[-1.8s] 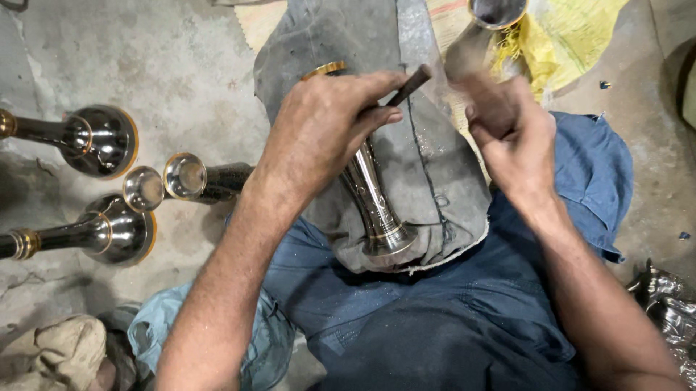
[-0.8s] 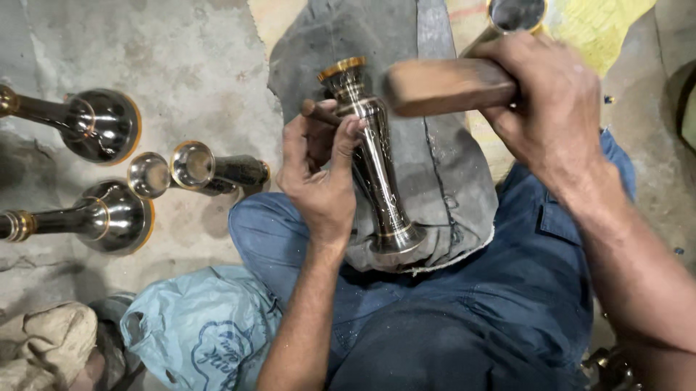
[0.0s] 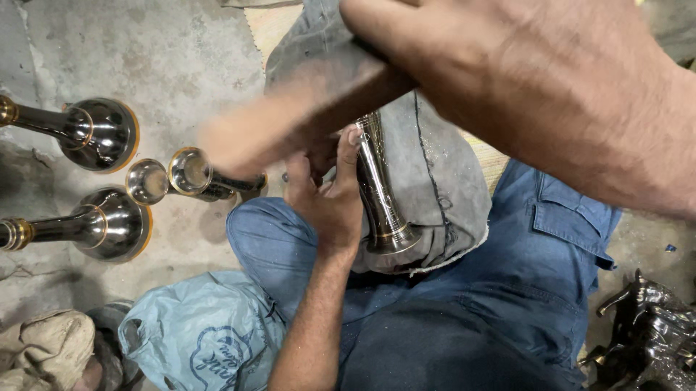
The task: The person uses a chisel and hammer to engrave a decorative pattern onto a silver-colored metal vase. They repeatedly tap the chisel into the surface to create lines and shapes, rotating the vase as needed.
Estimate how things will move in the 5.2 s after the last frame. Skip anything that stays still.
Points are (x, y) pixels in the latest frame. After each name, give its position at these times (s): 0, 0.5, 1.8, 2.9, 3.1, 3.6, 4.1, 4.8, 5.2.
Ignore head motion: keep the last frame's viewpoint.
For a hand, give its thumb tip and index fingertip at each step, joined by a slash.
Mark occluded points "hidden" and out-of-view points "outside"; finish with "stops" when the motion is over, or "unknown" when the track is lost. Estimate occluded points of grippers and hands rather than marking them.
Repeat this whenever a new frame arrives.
dark metal chisel: (326, 141) (329, 153) (384, 95) (347, 107) (339, 120) (338, 124) hidden hidden hidden
wooden block mallet: (332, 96) (377, 99) (458, 63) (515, 94) (476, 95) (415, 72) (382, 96) (390, 102) (417, 94)
left hand: (350, 138)/(335, 142) (350, 151)/(326, 141) (386, 115)/(372, 89) (353, 118)/(339, 83) (353, 135)/(331, 105) (346, 133)/(337, 112) (342, 144)/(320, 139) (348, 151)/(321, 143) (352, 141)/(332, 130)
right hand: (425, 25)/(427, 11) (444, 51)/(441, 34) (476, 100)/(490, 66) (483, 123)/(508, 93) (476, 106)/(495, 78) (460, 69)/(475, 42) (447, 46)/(445, 28) (451, 59)/(462, 44) (464, 73)/(476, 47)

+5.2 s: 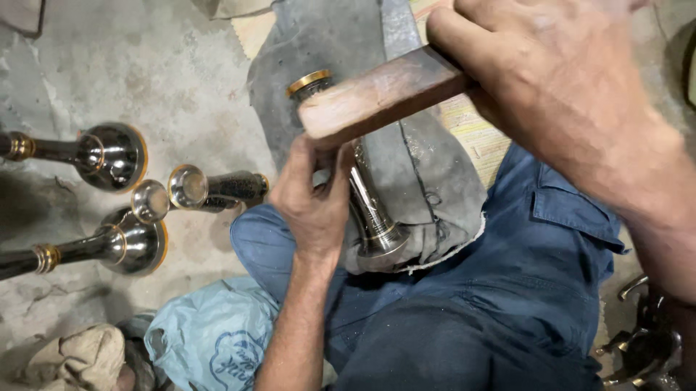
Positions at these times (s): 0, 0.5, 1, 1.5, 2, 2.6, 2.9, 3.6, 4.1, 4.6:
dark metal chisel: hidden (350, 106) (365, 101) (392, 113) (407, 126) (400, 124) (348, 119) (332, 126) (335, 145) (365, 117)
wooden block mallet: (405, 87) (428, 53) (433, 53) (455, 101) (496, 107) (484, 118) (469, 92) (386, 69) (351, 85) (457, 45)
left hand: (348, 139)/(327, 131) (361, 129)/(340, 99) (371, 123)/(355, 95) (389, 137)/(387, 108) (403, 146)/(404, 118) (395, 146)/(400, 113) (356, 137)/(339, 104) (344, 140)/(316, 107) (355, 150)/(331, 143) (375, 140)/(354, 105)
right hand: (451, 59)/(459, 32) (439, 72)/(458, 45) (453, 96)/(454, 69) (454, 131)/(468, 111) (468, 126)/(490, 104) (480, 127)/(495, 113) (468, 113)/(479, 75) (431, 49)/(443, 29) (404, 71)/(400, 33) (458, 82)/(468, 40)

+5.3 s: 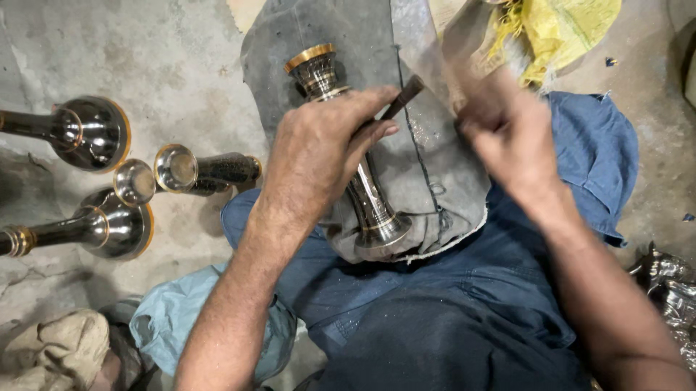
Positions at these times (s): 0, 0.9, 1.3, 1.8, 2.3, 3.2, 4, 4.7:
dark metal chisel: (397, 104) (418, 138) (359, 103) (348, 116) (323, 117) (384, 108) (412, 152) (365, 118)
wooden block mallet: (478, 87) (486, 136) (485, 85) (431, 68) (354, 36) (462, 60) (518, 124) (492, 81)
left hand: (396, 132)/(393, 94) (384, 146)/(418, 125) (367, 129)/(350, 87) (368, 130)/(360, 102) (345, 133)/(317, 117) (383, 137)/(374, 99) (383, 157)/(412, 132) (366, 148)/(362, 106)
right hand: (471, 122)/(477, 106) (471, 120)/(491, 125) (473, 108)/(491, 71) (466, 59)/(479, 36) (417, 36)/outside (476, 86)/(493, 46) (494, 104)/(523, 106) (488, 83)/(512, 64)

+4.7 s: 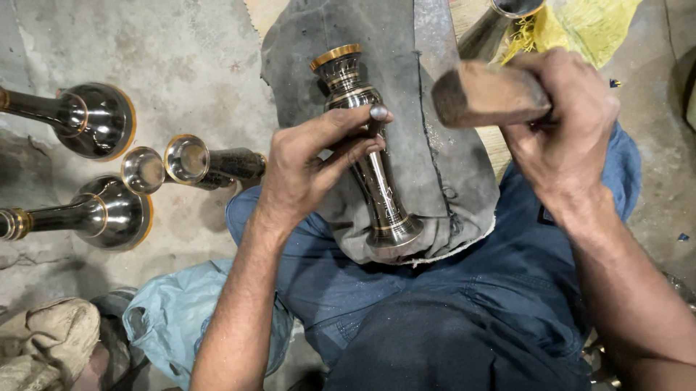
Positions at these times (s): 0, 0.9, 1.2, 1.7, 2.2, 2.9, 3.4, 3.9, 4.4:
dark metal chisel: (375, 123) (337, 138) (333, 158) (387, 145) (382, 171) (306, 138) (390, 113) (402, 130) (356, 122)
wooden block mallet: (500, 95) (359, 81) (392, 94) (508, 102) (483, 145) (360, 57) (459, 53) (484, 119) (443, 46)
left hand: (373, 153)/(373, 110) (359, 150)/(340, 140) (361, 149)/(347, 128) (382, 163)/(385, 130) (386, 178)/(401, 153) (326, 144)/(311, 122) (395, 143)/(390, 102) (404, 152)/(409, 111) (363, 144)/(353, 112)
right hand: (496, 97)/(521, 80) (425, 71)/(417, 33) (451, 68)/(444, 29) (503, 106)/(518, 85) (486, 110)/(495, 100) (351, 121)/(366, 29) (449, 96)/(469, 46) (499, 115)/(523, 91) (467, 66)/(480, 28)

